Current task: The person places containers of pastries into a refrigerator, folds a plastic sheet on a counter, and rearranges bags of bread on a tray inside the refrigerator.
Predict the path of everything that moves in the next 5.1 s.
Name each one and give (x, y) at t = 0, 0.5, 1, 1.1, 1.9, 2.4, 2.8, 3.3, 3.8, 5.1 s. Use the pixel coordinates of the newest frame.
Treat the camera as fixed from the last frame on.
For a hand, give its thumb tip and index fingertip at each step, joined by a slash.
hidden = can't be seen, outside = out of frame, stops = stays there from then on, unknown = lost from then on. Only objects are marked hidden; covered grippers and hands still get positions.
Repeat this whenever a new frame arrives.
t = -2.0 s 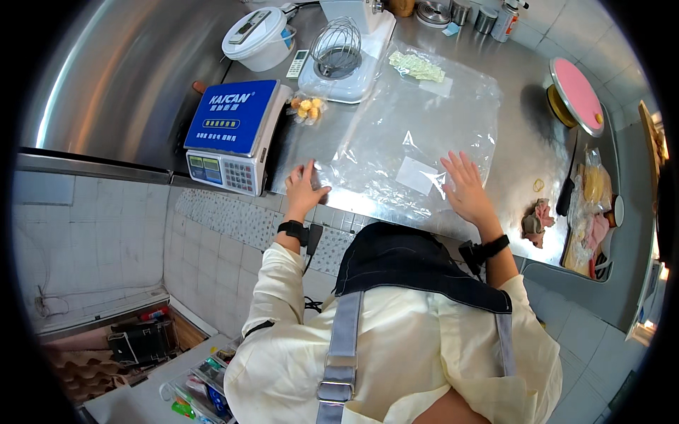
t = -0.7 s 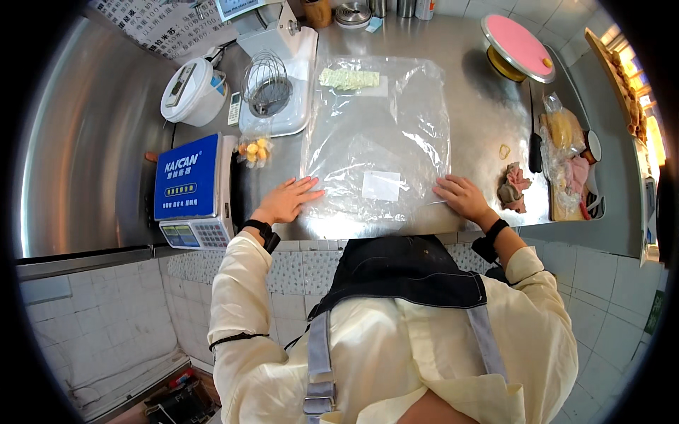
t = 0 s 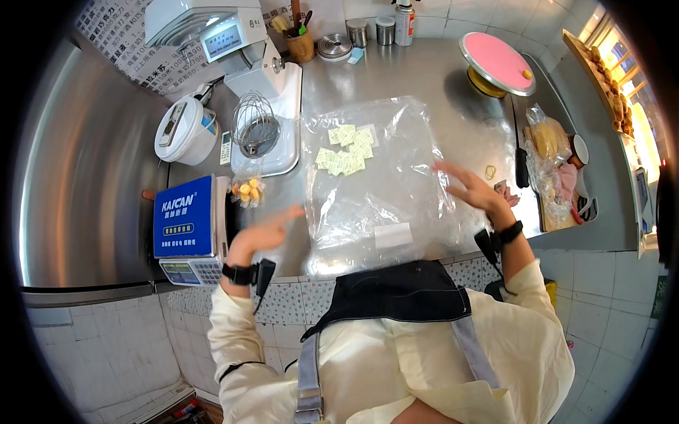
large clear plastic bag with sachets: (377, 182) (374, 180) (380, 182) (385, 178) (385, 167) (377, 161) (385, 115) (395, 148) (386, 164) (379, 160)
left hand: (295, 230)/(310, 208) (349, 140)/(343, 121) (355, 144)/(346, 123) (369, 157)/(360, 136) (357, 227)/(375, 207) (315, 174)/(314, 169) (313, 135)/(310, 128) (326, 145)/(318, 126) (360, 242)/(365, 222) (337, 206)/(339, 214)
right hand: (446, 192)/(433, 170) (365, 138)/(364, 118) (387, 118)/(390, 106) (400, 118)/(408, 113) (439, 222)/(442, 238) (420, 129)/(425, 124) (469, 133)/(470, 134) (457, 143)/(460, 143) (435, 255)/(417, 246) (454, 184)/(455, 187)

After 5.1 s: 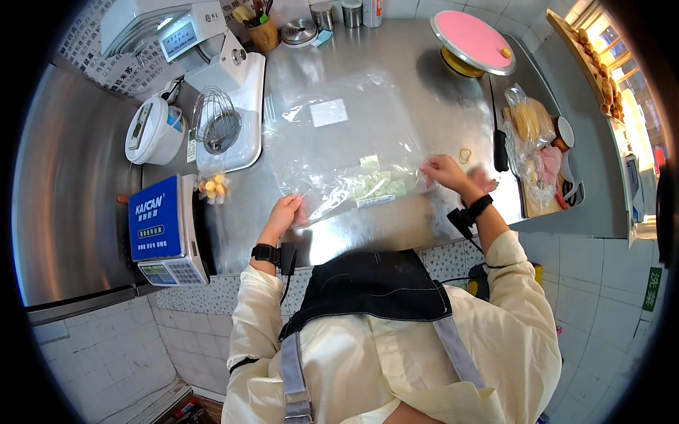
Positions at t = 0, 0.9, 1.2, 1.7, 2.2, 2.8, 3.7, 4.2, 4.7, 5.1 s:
large clear plastic bag with sachets: (342, 148) (347, 144) (340, 144) (339, 137) (340, 134) (336, 140) (348, 158) (342, 161) (339, 145) (344, 168)
left hand: (301, 198)/(304, 207) (337, 213)/(350, 196) (326, 183)/(329, 182) (347, 173)/(347, 151) (338, 175)/(334, 153) (297, 193)/(281, 176) (324, 181)/(313, 186) (331, 192)/(328, 172) (309, 145)/(304, 133) (317, 182)/(317, 158)
right hand: (423, 169)/(425, 172) (386, 206)/(371, 171) (388, 176)/(388, 164) (378, 143)/(377, 116) (388, 134)/(389, 112) (376, 148)/(381, 122) (395, 168)/(396, 155) (385, 173)/(379, 145) (373, 136)/(378, 111) (369, 164)/(377, 147)

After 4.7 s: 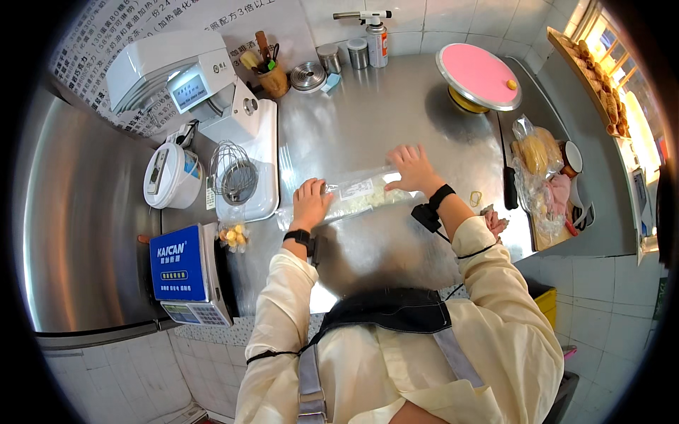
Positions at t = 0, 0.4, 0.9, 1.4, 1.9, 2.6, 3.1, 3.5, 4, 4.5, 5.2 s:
large clear plastic bag with sachets: (355, 195) (361, 217) (354, 267) (386, 310) (451, 335) (429, 290) (433, 299) (463, 372) (524, 356) (550, 362) hidden
small clear plastic wrapper: hidden hidden hidden hidden hidden hidden hidden (478, 352) (548, 332) hidden hidden
left hand: (327, 195)/(321, 183) (335, 231)/(335, 208) (322, 253)/(326, 231) (362, 290)/(382, 279) (446, 351)/(453, 321) (435, 290)/(426, 273) (436, 301)/(427, 291) (456, 372)/(468, 360) (521, 357)/(533, 343) (549, 337)/(558, 325) (515, 303)/(509, 300)
right hand: (388, 185)/(392, 160) (385, 213)/(392, 195) (379, 279)/(380, 275) (400, 336)/(403, 329) (436, 360)/(437, 353) (413, 301)/(418, 292) (424, 306)/(433, 303) (474, 368)/(474, 359) (519, 380)/(544, 350) (544, 366)/(552, 364) (526, 329)/(539, 324)

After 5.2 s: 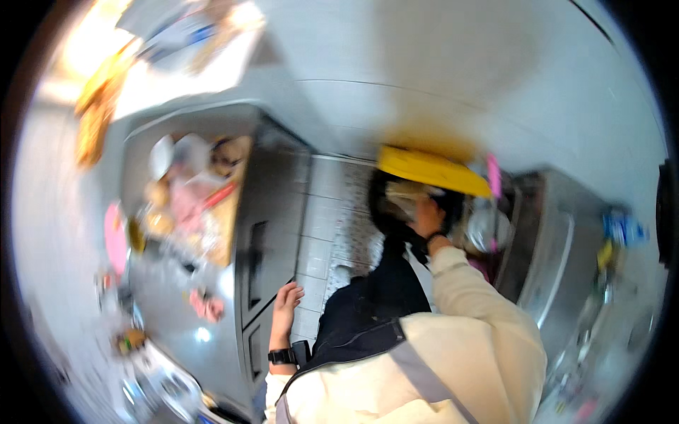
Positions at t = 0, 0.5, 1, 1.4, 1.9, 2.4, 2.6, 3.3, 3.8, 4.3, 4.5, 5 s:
bagged yellow bread: (158, 219) (158, 219) (158, 219) (170, 213) (158, 272) (178, 329) (194, 349) outside outside outside outside outside
bagged golden-brown bread: (158, 193) (158, 193) (158, 193) (158, 193) (158, 193) (161, 184) (128, 227) outside outside outside outside outside
left hand: (296, 289)/(299, 284) (256, 311)/(256, 305) (222, 319)/(218, 313) (205, 300)/(197, 293) (151, 276)/(153, 269) (173, 334)/(172, 332) (193, 359)/(191, 354) outside outside outside outside outside
right hand: (413, 220)/(421, 197) (363, 232)/(361, 224) (167, 214)/(162, 200) (171, 206)/(169, 197) (139, 225)/(134, 214) (170, 190)/(151, 167) (138, 233)/(127, 213) outside outside outside outside outside

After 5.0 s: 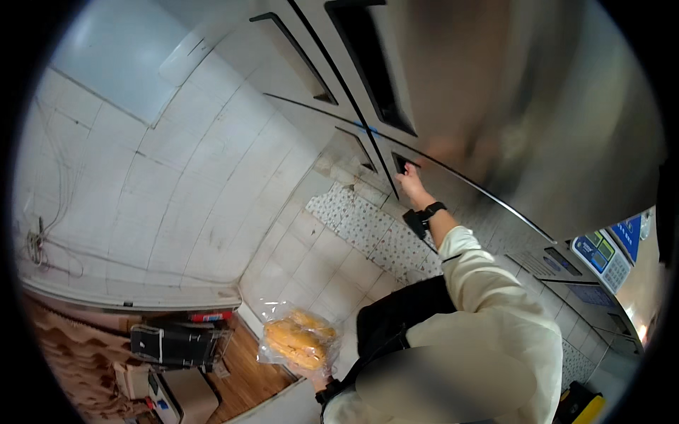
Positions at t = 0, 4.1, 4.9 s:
stainless steel refrigerator door: (467, 217) hidden (475, 316)
left hand: (305, 348)/(297, 334) (434, 203)/(435, 196) (386, 203)/(389, 198)

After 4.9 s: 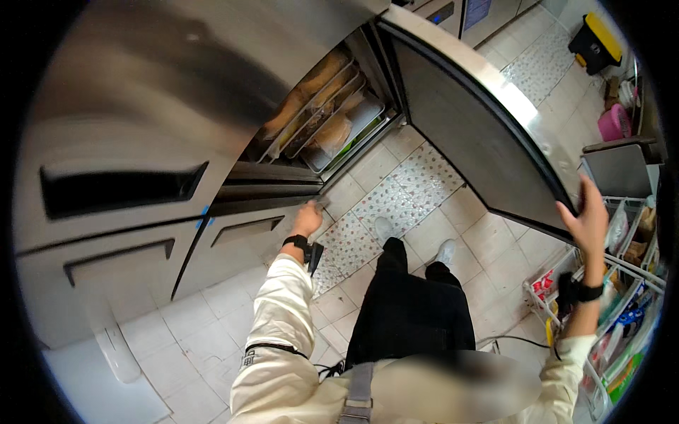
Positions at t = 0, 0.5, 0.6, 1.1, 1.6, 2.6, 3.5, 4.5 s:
bagged yellow bread: hidden hidden hidden hidden hidden (303, 129) (309, 167) (309, 167)
bagged golden-brown bread: hidden hidden hidden hidden hidden (329, 105) (337, 138) (341, 133)
stainless steel refrigerator door: (483, 132) (454, 92) stops
metal baking tray: (342, 132) (348, 128) (344, 130) (365, 156) (366, 152) (369, 153) (374, 156) (376, 155)
left hand: (319, 207)/(315, 202) (322, 162)/(335, 164) (328, 162)/(336, 163) (375, 208)/(383, 210) (394, 212)/(400, 209) (394, 210)/(401, 208) (402, 219)/(409, 218) (402, 222)/(409, 222)
right hand: (565, 206)/(583, 176) (552, 172)/(559, 167) (514, 162)/(514, 152) (355, 114)/(359, 97) (326, 78)/(331, 71) (340, 100)/(340, 95) (339, 157)/(336, 135) (353, 107)/(354, 109)

